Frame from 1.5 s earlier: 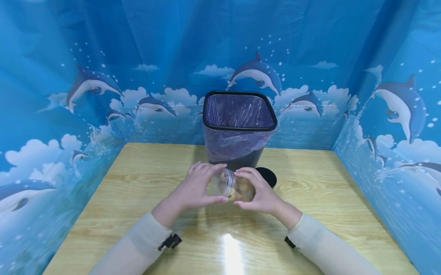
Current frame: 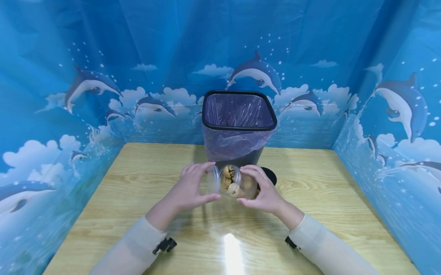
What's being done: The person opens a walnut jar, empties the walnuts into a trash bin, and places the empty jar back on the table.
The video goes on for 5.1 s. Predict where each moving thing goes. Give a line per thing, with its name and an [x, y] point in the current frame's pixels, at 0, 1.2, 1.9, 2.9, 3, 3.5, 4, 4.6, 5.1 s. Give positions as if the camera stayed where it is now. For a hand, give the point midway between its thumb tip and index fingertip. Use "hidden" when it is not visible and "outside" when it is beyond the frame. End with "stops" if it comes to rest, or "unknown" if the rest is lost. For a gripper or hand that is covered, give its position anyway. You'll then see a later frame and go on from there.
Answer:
clear round jar lid: [214, 180] [205, 192] [203, 199] [201, 204] stops
left hand: [216, 179] [208, 191] [206, 197] [198, 202] [198, 202] [196, 204] [195, 205] stops

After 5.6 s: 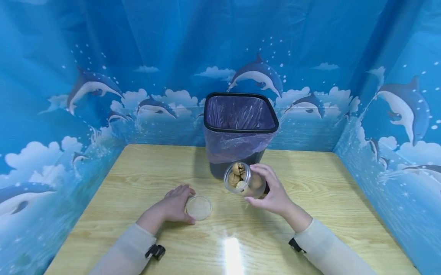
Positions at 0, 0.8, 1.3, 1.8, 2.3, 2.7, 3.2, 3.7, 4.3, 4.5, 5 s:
clear plastic jar: [245, 180] [249, 178] [251, 178] [252, 177] [254, 176] [256, 175] [257, 175] [258, 174] [262, 171] [265, 169] [273, 158]
bunch of walnuts: [242, 179] [246, 177] [248, 175] [250, 175] [251, 174] [253, 173] [254, 172] [254, 171] [259, 168] [261, 165] [268, 154]
left hand: [194, 208] [198, 186] [197, 167] unknown
right hand: [248, 184] [253, 182] [255, 181] [256, 179] [259, 179] [259, 178] [260, 177] [260, 176] [267, 172] [269, 170] [278, 161]

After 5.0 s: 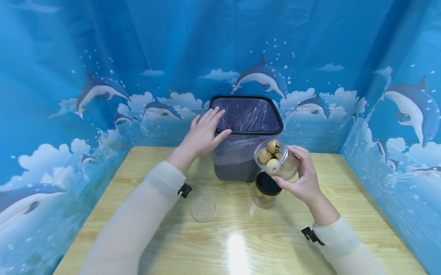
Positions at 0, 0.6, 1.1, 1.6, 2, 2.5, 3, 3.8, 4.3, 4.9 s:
clear plastic jar: [277, 160] [288, 142] [294, 127] [296, 115] [292, 111] [288, 109] [287, 110] [286, 111] [285, 113] [282, 113]
bunch of walnuts: [272, 156] [284, 138] [291, 124] [294, 114] [289, 110] [286, 110] [285, 113] [284, 114] stops
right hand: [283, 162] [293, 144] [300, 128] [300, 116] [294, 112] [289, 109] [286, 112] [284, 112] [281, 115] [279, 115]

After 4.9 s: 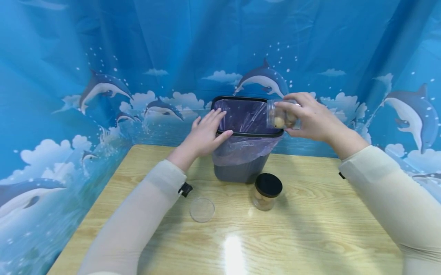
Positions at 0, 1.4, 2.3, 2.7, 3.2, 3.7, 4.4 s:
clear plastic jar: [284, 115] [281, 115] [281, 110] [282, 114] [281, 112] [279, 108] [279, 115]

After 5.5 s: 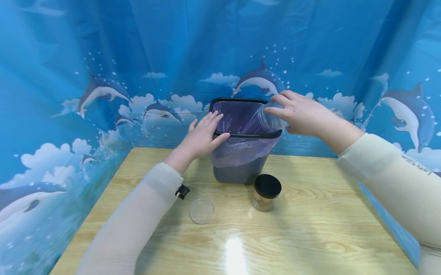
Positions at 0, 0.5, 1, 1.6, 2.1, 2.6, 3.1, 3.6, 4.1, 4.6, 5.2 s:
clear plastic jar: [275, 117] [275, 117] [277, 117] [281, 114] [286, 116] [285, 127] [284, 141] [279, 153] [272, 163] [266, 171] [259, 181]
right hand: [275, 121] [275, 120] [276, 120] [280, 119] [284, 123] [282, 135] [281, 147] [278, 159] [272, 166] [267, 174] [260, 182]

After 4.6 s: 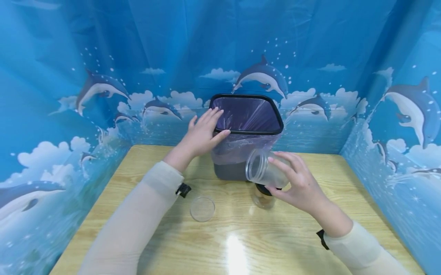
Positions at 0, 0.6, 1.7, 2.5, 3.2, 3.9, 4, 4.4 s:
clear plastic jar: [267, 170] [260, 179] [255, 186] stops
right hand: [268, 172] [261, 180] [257, 187] stops

